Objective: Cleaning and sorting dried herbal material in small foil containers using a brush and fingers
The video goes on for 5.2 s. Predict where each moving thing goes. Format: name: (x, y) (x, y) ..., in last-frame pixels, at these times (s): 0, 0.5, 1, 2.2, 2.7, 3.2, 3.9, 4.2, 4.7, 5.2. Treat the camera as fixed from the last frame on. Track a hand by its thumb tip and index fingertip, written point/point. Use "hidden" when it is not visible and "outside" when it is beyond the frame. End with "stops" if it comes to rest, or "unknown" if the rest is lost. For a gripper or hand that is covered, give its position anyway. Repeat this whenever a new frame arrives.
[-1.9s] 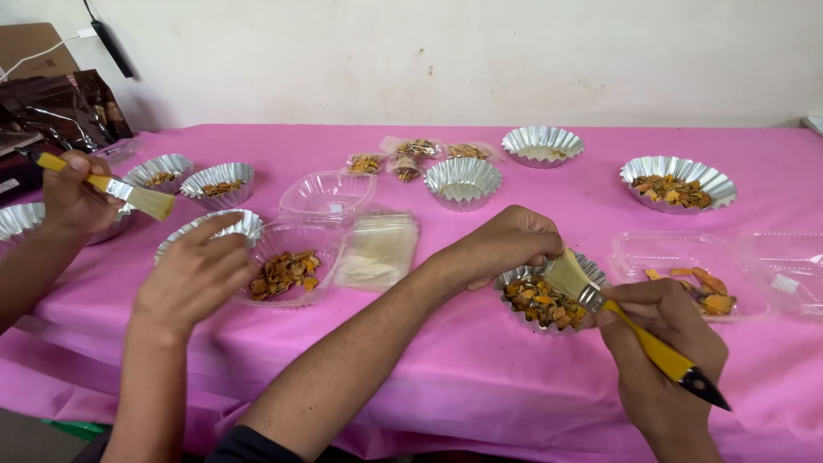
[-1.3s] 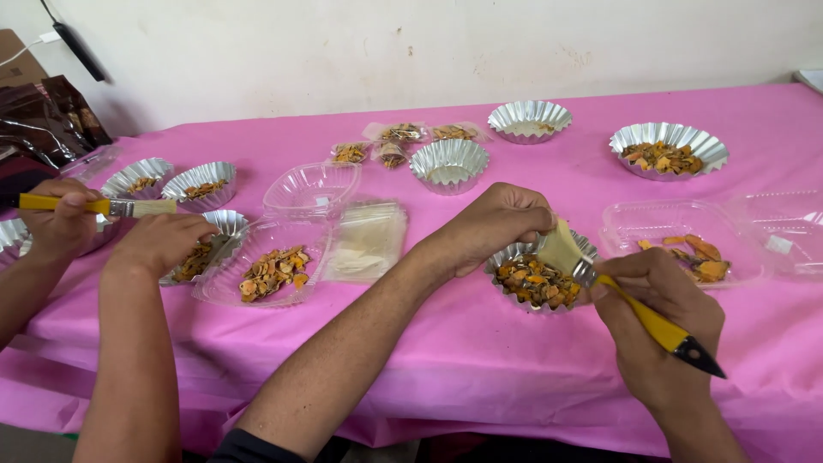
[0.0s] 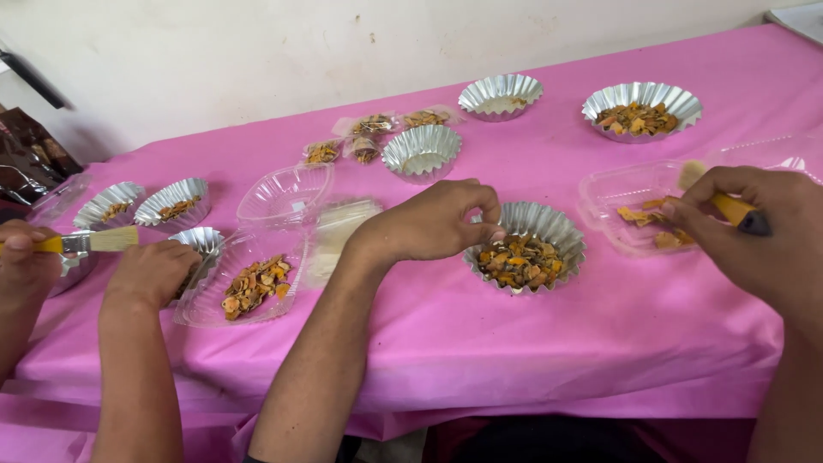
yellow-handled paintbrush: (724, 203) (658, 229) (615, 276) (625, 266) (621, 266) (604, 221) (612, 214) (602, 220) (650, 240) (608, 245)
small orange dried herb slice: hidden hidden (531, 202) hidden (523, 196) (545, 213) (560, 210) (552, 214) (539, 193) (544, 200)
left hand: (502, 233)/(489, 234) (511, 255)/(503, 263) (529, 195)/(519, 213) (531, 196)/(527, 210) (521, 200)/(530, 208) (541, 211)/(544, 219) (540, 181)/(513, 227) (536, 209)/(548, 227) (528, 189)/(524, 203) (526, 185)/(525, 200)
right hand: (667, 202)/(682, 224) (616, 223)/(607, 215) (583, 261)/(578, 249) (597, 241)/(594, 232) (588, 248)/(587, 237) (576, 210)/(552, 192) (585, 208)/(584, 210) (577, 212)/(574, 211) (620, 216)/(657, 185) (576, 223)/(590, 215)

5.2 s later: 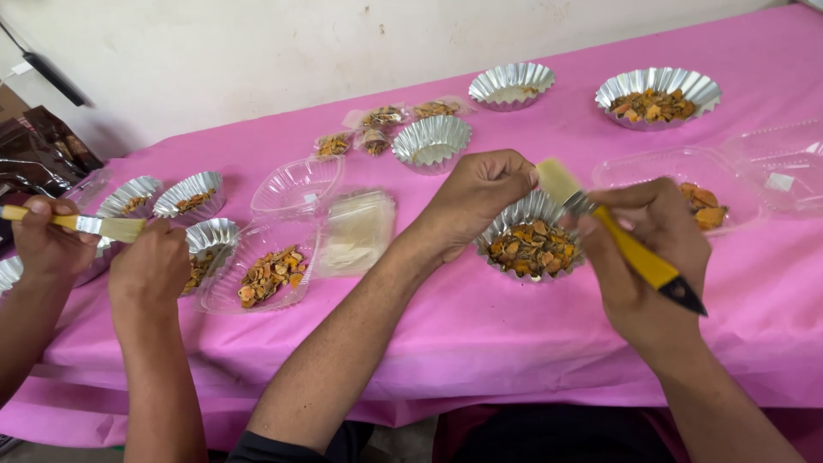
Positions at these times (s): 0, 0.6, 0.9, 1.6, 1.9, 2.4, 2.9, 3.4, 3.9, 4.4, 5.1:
yellow-handled paintbrush: (617, 235) (631, 219) (692, 199) (788, 212) (671, 247) (634, 251) (683, 225) (662, 253) (686, 194) (642, 208) (708, 243)
small orange dried herb slice: (553, 191) (560, 200) (635, 185) hidden hidden hidden hidden hidden hidden hidden hidden
long thin dried herb slice: hidden hidden hidden hidden (548, 193) (562, 168) (560, 171) (558, 171) (571, 175) (574, 196) (560, 165)
left hand: (534, 176)/(533, 191) (546, 196)/(543, 213) (548, 229)/(537, 234) (503, 230)/(496, 247) (535, 192)/(533, 210) (546, 173)/(549, 190) (545, 174)/(548, 188) (547, 173)/(548, 187) (555, 187)/(556, 198) (559, 185)/(562, 215) (541, 158)/(536, 189)
right hand: (585, 214)/(599, 206) (591, 208)/(575, 198) (647, 194)/(642, 193) (728, 184)/(720, 184) (637, 226)/(666, 189) (595, 226)/(607, 216) (661, 198)/(676, 187) (622, 232)/(619, 222) (654, 167)/(626, 156) (594, 194)/(590, 205) (687, 205)/(691, 192)

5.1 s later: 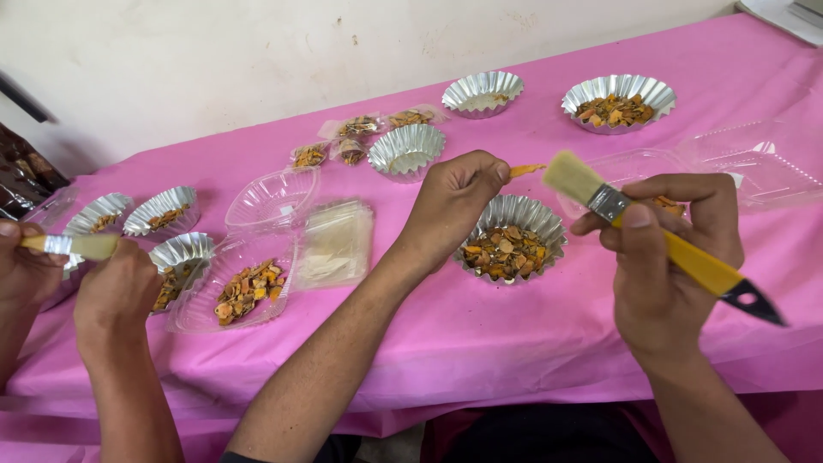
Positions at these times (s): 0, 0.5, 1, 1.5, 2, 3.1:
yellow-handled paintbrush: (658, 239) (626, 222) (608, 237) (606, 243) (623, 233) (634, 224)
long thin dried herb slice: (525, 170) (529, 167) (519, 170) (497, 188) (505, 191) (522, 173)
left hand: (506, 164)/(504, 194) (512, 173)/(522, 190) (498, 176)/(460, 207) (500, 183)/(464, 220) (498, 187)/(469, 223) (505, 173)/(471, 210)
right hand: (637, 205)/(643, 193) (611, 193)/(627, 184) (589, 200)/(589, 213) (578, 204)/(584, 224) (601, 191)/(609, 220) (607, 186)/(612, 208)

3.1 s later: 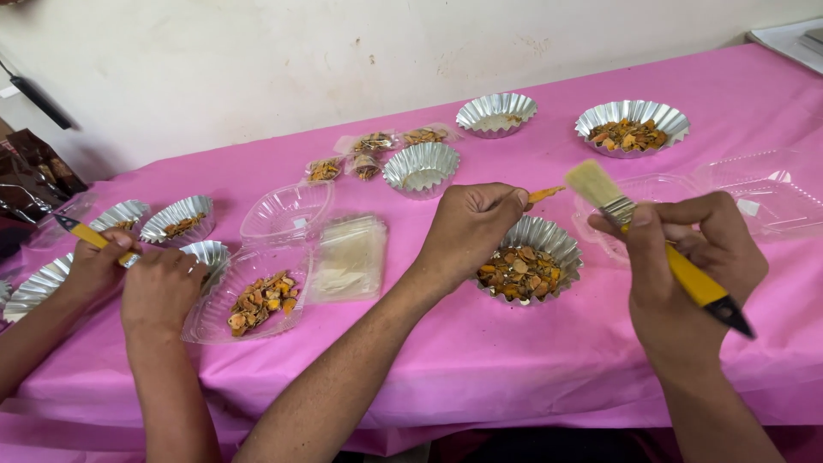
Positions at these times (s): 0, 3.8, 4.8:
yellow-handled paintbrush: (657, 248) (748, 231) (641, 260)
left hand: (526, 193)/(492, 229) (423, 249)/(426, 242) (545, 210)/(546, 210)
right hand: (629, 210)/(634, 232) (734, 197)/(680, 203) (625, 227)/(618, 226)

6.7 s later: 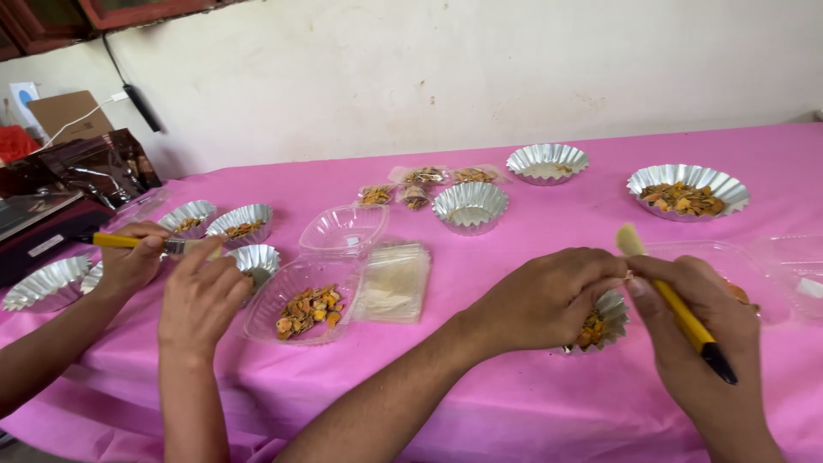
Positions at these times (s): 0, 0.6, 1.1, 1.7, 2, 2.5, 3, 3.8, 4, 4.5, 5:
yellow-handled paintbrush: (675, 304) (692, 319) (693, 334) (687, 358) (708, 333) (679, 374) (691, 370) (725, 351) (646, 327) (775, 278) (767, 326)
broad round dried herb slice: (629, 274) (632, 292) (588, 295) (577, 300) (572, 302) (563, 297) (570, 305) (572, 303) (580, 304) hidden hidden
left hand: (604, 286)/(621, 276) (618, 282)/(617, 276) (580, 288)/(585, 306) (566, 298)/(571, 313) (560, 296)/(567, 310) (555, 292)/(564, 307) (558, 295)/(563, 314) (563, 297)/(570, 309) (569, 303)/(579, 310) (519, 314)/(534, 315) (530, 313)/(539, 312)
right hand: (635, 283)/(622, 267) (644, 286)/(635, 289) (644, 295)/(649, 273) (654, 321)/(638, 305) (695, 316)/(673, 297) (644, 341)/(623, 327) (654, 335)/(640, 314) (671, 299)/(658, 280) (609, 304)/(589, 297) (748, 262)/(734, 254) (717, 299)/(687, 286)

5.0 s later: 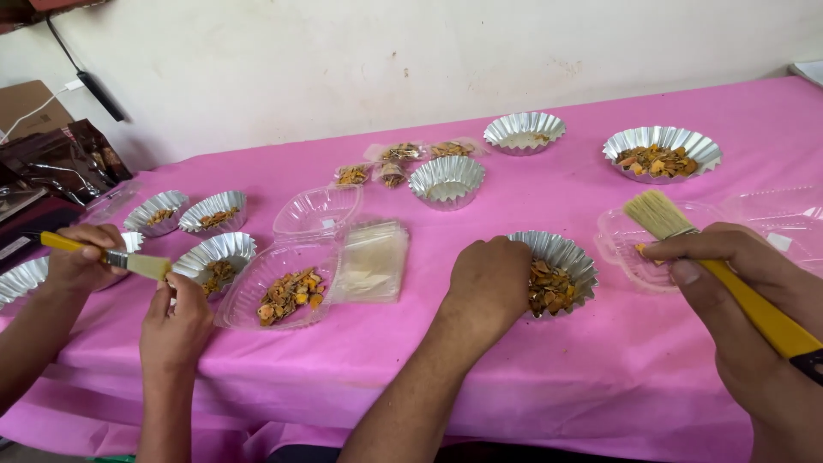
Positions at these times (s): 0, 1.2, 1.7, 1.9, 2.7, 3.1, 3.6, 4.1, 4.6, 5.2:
yellow-handled paintbrush: (730, 283) (631, 310) (671, 305) (649, 307) (619, 290) (653, 301) (602, 313) (648, 307) (630, 306) (625, 242)
narrow orange dried herb slice: hidden (533, 242) (542, 242) (531, 241) (551, 268) (534, 252) (527, 249) (520, 247) (516, 249) hidden
left hand: (508, 285)/(517, 283) (540, 245)/(546, 249) (536, 245)/(543, 250) (526, 247)/(535, 251) (535, 263)/(539, 280) (518, 251)/(513, 275) (511, 247)/(506, 274) (511, 266)/(505, 274) (510, 264)/(503, 273) (569, 240)/(565, 259)
right hand: (682, 260)/(654, 248) (596, 291)/(596, 273) (624, 288)/(622, 262) (609, 274)/(593, 270) (563, 270)/(569, 300) (607, 265)/(621, 222) (572, 285)/(572, 261) (613, 274)/(609, 259) (600, 270)/(597, 254) (589, 230)/(582, 245)

